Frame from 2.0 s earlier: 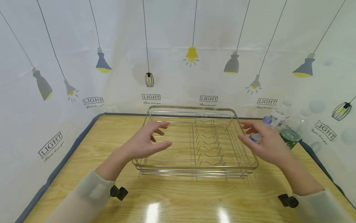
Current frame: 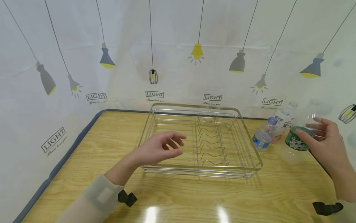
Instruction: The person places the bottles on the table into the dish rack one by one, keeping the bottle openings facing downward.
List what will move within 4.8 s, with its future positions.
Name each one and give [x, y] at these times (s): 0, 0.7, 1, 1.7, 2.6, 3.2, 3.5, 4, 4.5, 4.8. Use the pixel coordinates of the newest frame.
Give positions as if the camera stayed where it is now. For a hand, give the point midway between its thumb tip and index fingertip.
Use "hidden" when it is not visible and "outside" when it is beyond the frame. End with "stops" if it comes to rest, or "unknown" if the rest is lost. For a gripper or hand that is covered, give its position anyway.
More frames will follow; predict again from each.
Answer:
clear plastic bottle with green label: [300, 136] [267, 127] [246, 126] [212, 132] [209, 134] [201, 130] stops
left hand: [185, 144] [188, 139] [192, 136] [193, 122] [188, 129] [177, 125] [177, 126] [186, 133] [193, 135] [193, 132]
right hand: [299, 123] [262, 118] [238, 120] [206, 130] [211, 131] [224, 130] [225, 129] [226, 120] [221, 113] [219, 110]

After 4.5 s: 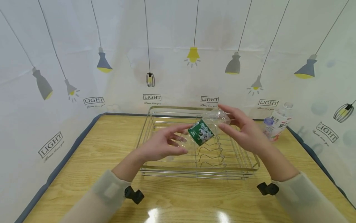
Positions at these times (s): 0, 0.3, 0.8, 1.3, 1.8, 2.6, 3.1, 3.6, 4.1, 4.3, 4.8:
clear plastic bottle with green label: [200, 133] [199, 131] [194, 123] [195, 124] [195, 124] [198, 113] [195, 104] [186, 96] [174, 91] [172, 91] [165, 93]
left hand: [190, 137] [190, 134] [187, 126] [189, 127] [189, 128] [158, 130] [145, 141] stops
right hand: [217, 115] [216, 111] [209, 112] [202, 114] [200, 115] [204, 104] [200, 95] [192, 88] [181, 83] [178, 84] [171, 87]

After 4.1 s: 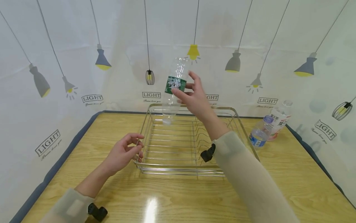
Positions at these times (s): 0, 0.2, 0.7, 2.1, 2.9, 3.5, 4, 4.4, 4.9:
clear plastic bottle with green label: [175, 89] [172, 89] [165, 91] [161, 105] [160, 106] stops
right hand: [181, 81] [179, 82] [171, 84] [165, 98] [165, 103] [162, 106] [163, 106] [163, 105] [166, 97]

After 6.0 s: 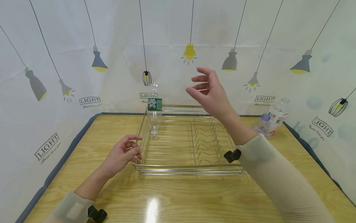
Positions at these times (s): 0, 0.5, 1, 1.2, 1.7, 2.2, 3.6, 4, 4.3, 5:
tea bottle with pink and white label: [276, 118] [276, 118] [276, 118] [276, 118] [276, 118] [275, 117] [288, 88] [257, 96] [236, 107] [210, 126]
left hand: [144, 142] [144, 142] [144, 142] [143, 142] [143, 142] [143, 142] [140, 142] [138, 136] [146, 130] [178, 123]
right hand: [192, 81] [234, 91] [281, 95] [286, 98] [282, 110] [275, 112] [290, 84] [259, 91] [238, 101] [213, 119]

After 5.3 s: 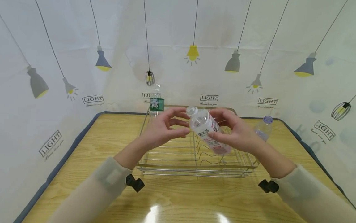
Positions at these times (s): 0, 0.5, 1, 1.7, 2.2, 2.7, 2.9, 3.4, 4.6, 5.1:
tea bottle with pink and white label: [210, 131] [206, 134] [202, 136] [192, 131] [192, 131] [191, 133] [190, 133] [192, 130] [187, 120] [188, 120]
left hand: [189, 121] [191, 126] [189, 130] [172, 130] [172, 131] [183, 132] [186, 133] [186, 131] [183, 117] [183, 116]
right hand: [207, 124] [203, 129] [199, 132] [212, 128] [212, 129] [209, 128] [208, 127] [206, 120] [194, 116] [193, 116]

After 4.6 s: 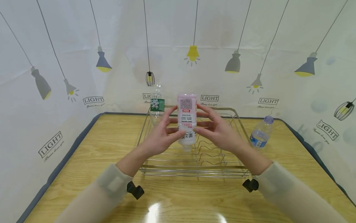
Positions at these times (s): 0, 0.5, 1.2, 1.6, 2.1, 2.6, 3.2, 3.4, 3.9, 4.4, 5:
tea bottle with pink and white label: [187, 121] [188, 120] [185, 120] [185, 110] [181, 94] [175, 91] [172, 93] [174, 95] [173, 105] [172, 110] [172, 111]
left hand: [183, 117] [183, 117] [180, 117] [157, 123] [144, 138] [146, 146] stops
right hand: [195, 116] [193, 116] [190, 113] [190, 106] [186, 91] [180, 87] [177, 89] [179, 92] [177, 101] [176, 105] [176, 107]

